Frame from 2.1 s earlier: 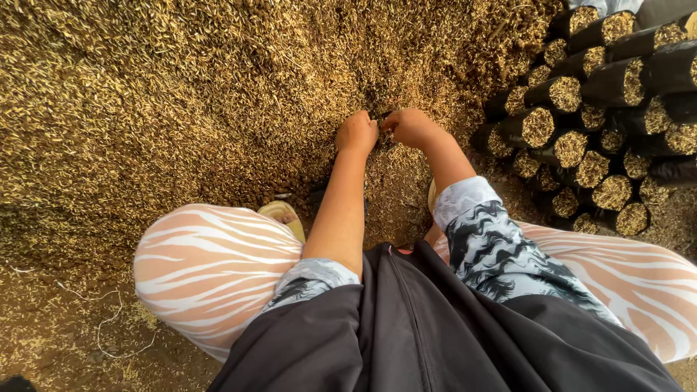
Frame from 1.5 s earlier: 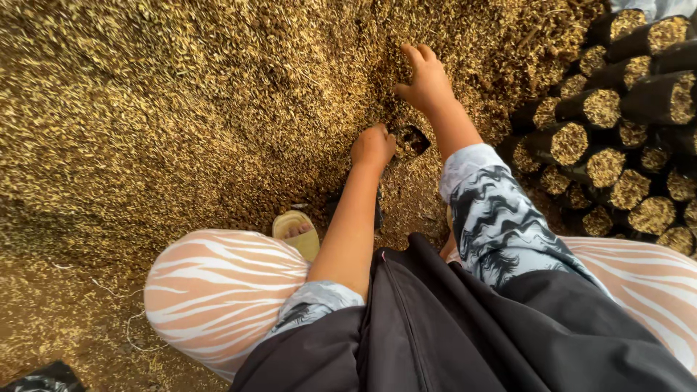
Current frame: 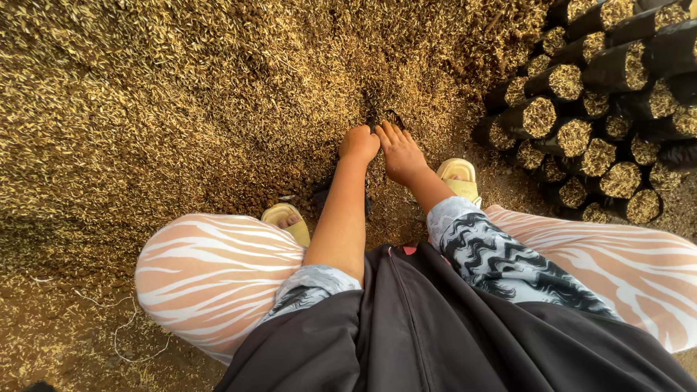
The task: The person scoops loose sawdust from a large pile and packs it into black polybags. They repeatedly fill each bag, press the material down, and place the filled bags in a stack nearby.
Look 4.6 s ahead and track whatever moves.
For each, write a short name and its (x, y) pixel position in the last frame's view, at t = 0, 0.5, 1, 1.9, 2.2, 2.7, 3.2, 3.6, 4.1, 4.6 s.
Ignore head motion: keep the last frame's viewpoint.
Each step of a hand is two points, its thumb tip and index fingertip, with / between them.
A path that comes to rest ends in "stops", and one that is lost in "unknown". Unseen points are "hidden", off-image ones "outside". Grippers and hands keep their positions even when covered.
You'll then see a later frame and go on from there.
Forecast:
left hand: (372, 135)/(369, 136) (377, 137)/(368, 153) (380, 134)/(368, 149) (373, 127)/(366, 130) (377, 131)/(368, 138) (370, 129)/(367, 135) (377, 138)/(366, 140) (377, 132)/(364, 144) (372, 130)/(364, 137) (379, 129)/(369, 134)
right hand: (393, 156)/(380, 126) (396, 144)/(380, 139) (392, 135)/(384, 132) (375, 90)/(371, 75) (391, 128)/(381, 114) (396, 159)/(381, 126) (393, 147)/(382, 123) (413, 64)/(407, 51) (383, 57)/(377, 42) (398, 125)/(389, 115)

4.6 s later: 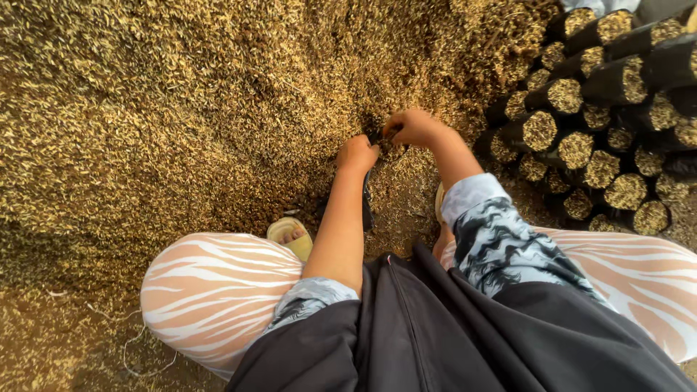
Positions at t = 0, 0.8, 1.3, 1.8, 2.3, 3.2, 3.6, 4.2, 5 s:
left hand: (377, 147)/(368, 152) (373, 148)/(366, 152) (374, 137)/(367, 138) (370, 131)/(365, 135) (374, 145)/(367, 154) (372, 136)/(368, 129) (379, 133)/(375, 133) (377, 146)/(367, 160) (380, 154)/(366, 163)
right hand: (395, 143)/(386, 134) (396, 159)/(385, 145) (375, 106)/(377, 83) (373, 103)/(371, 92) (396, 142)/(383, 131) (396, 135)/(391, 125) (388, 133)/(392, 126) (395, 143)/(405, 151) (384, 149)/(403, 150)

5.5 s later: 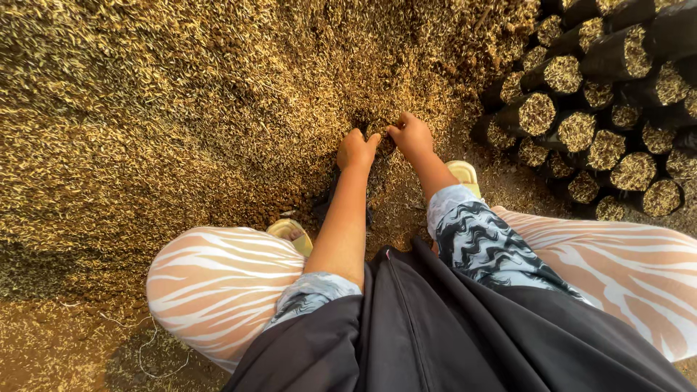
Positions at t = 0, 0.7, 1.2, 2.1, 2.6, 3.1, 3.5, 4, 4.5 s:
black polybag filled with sawdust: (379, 134) (378, 137) (376, 141) (379, 139) (381, 135) (512, 61) (598, 84) (597, 85) (583, 92)
left hand: (378, 135)/(362, 146) (366, 136)/(363, 146) (367, 137)/(361, 145) (366, 140)/(363, 147) (370, 140)/(369, 150) (449, 102)/(442, 101) (486, 105)/(481, 104) (478, 104)/(473, 103) (455, 98)/(446, 108)
right hand: (388, 129)/(401, 126) (384, 145)/(378, 123) (376, 110)/(375, 97) (374, 160)/(374, 133) (376, 158)/(377, 116) (488, 91)/(509, 37) (565, 104)/(609, 59) (557, 107)/(602, 68) (524, 61)/(523, 61)

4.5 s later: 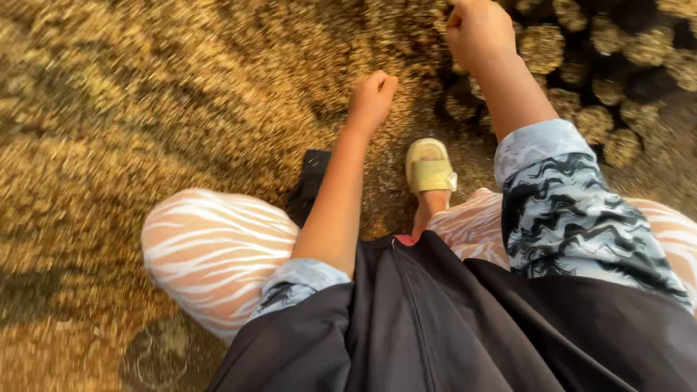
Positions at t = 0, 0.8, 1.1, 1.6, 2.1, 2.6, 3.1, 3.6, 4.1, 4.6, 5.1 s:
black polybag: hidden (303, 167) (285, 139) (274, 133) (275, 126) (276, 129) (272, 124) (282, 125) (301, 118) (287, 126) (266, 125)
left hand: (395, 79)/(390, 90) (273, 141)/(271, 144) (280, 146)/(274, 142) (269, 126)/(270, 126) (267, 124)/(267, 132) (257, 133)/(256, 135) (257, 135)/(253, 133) (267, 131)/(258, 134) (280, 121)/(269, 135) (260, 127)/(265, 135) (252, 128)/(254, 132)
right hand: (454, 28)/(454, 28) (312, 158)/(319, 153) (283, 133)/(291, 131) (272, 126)/(278, 117) (283, 130)/(287, 120) (288, 117)/(285, 104) (292, 120)/(289, 102) (284, 118)/(296, 102) (316, 108)/(310, 100) (305, 119)/(299, 117) (267, 117)/(283, 112)

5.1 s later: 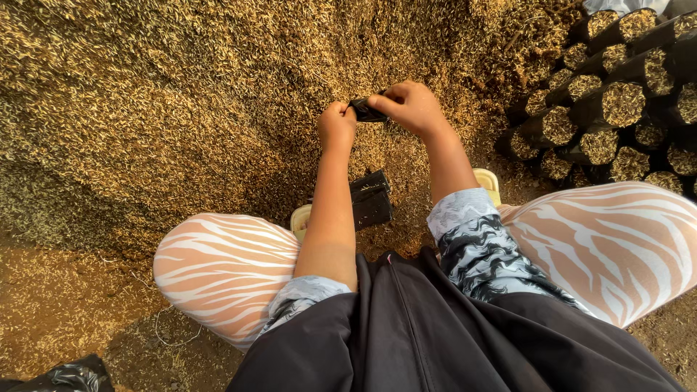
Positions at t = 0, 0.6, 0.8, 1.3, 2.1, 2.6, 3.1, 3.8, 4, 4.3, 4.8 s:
black polybag: (368, 110) (393, 104) (397, 105) (394, 107) (397, 115) (398, 120) (402, 123) (369, 81) (388, 90) (409, 99) (410, 109)
left hand: (351, 110)/(351, 115) (373, 105)/(370, 106) (373, 108)/(378, 103) (366, 87)/(364, 99) (377, 111)/(378, 105) (384, 110)/(373, 105) (395, 105)/(396, 109) (357, 77)/(351, 83) (377, 88)/(375, 95) (398, 96)/(392, 103) (400, 103)/(395, 104)
right hand: (379, 100)/(390, 102) (398, 82)/(393, 97) (410, 78)/(399, 90) (379, 125)/(382, 119) (422, 96)/(409, 106) (416, 94)/(401, 105) (405, 94)/(394, 109) (380, 114)/(379, 96) (405, 117)/(405, 100) (429, 110)/(425, 95) (413, 92)/(411, 81)

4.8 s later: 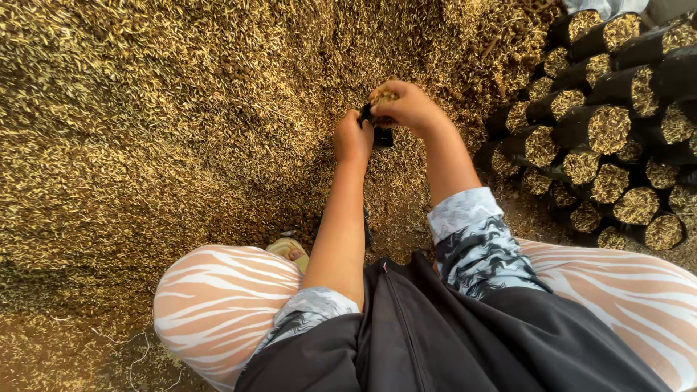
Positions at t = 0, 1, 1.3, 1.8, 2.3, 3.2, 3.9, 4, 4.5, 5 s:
black polybag: (377, 125) (374, 115) (374, 117) (370, 123) (375, 125) (386, 125) (390, 127) (392, 127) (377, 126) (384, 127)
left hand: (366, 120)/(361, 121) (361, 115)/(356, 122) (359, 116)/(356, 126) (359, 118)/(359, 123) (361, 124)/(361, 129) (372, 128)/(370, 132) (381, 118)/(374, 112) (378, 115)/(372, 116) (370, 138)/(357, 133) (367, 118)/(366, 119)
right hand: (376, 111)/(373, 99) (386, 149)/(398, 111) (397, 137)/(399, 121) (380, 115)/(377, 108) (381, 151)/(371, 131) (389, 155)/(375, 143) (395, 130)/(413, 127) (387, 137)/(408, 126) (396, 121)/(393, 105) (388, 154)/(377, 128)

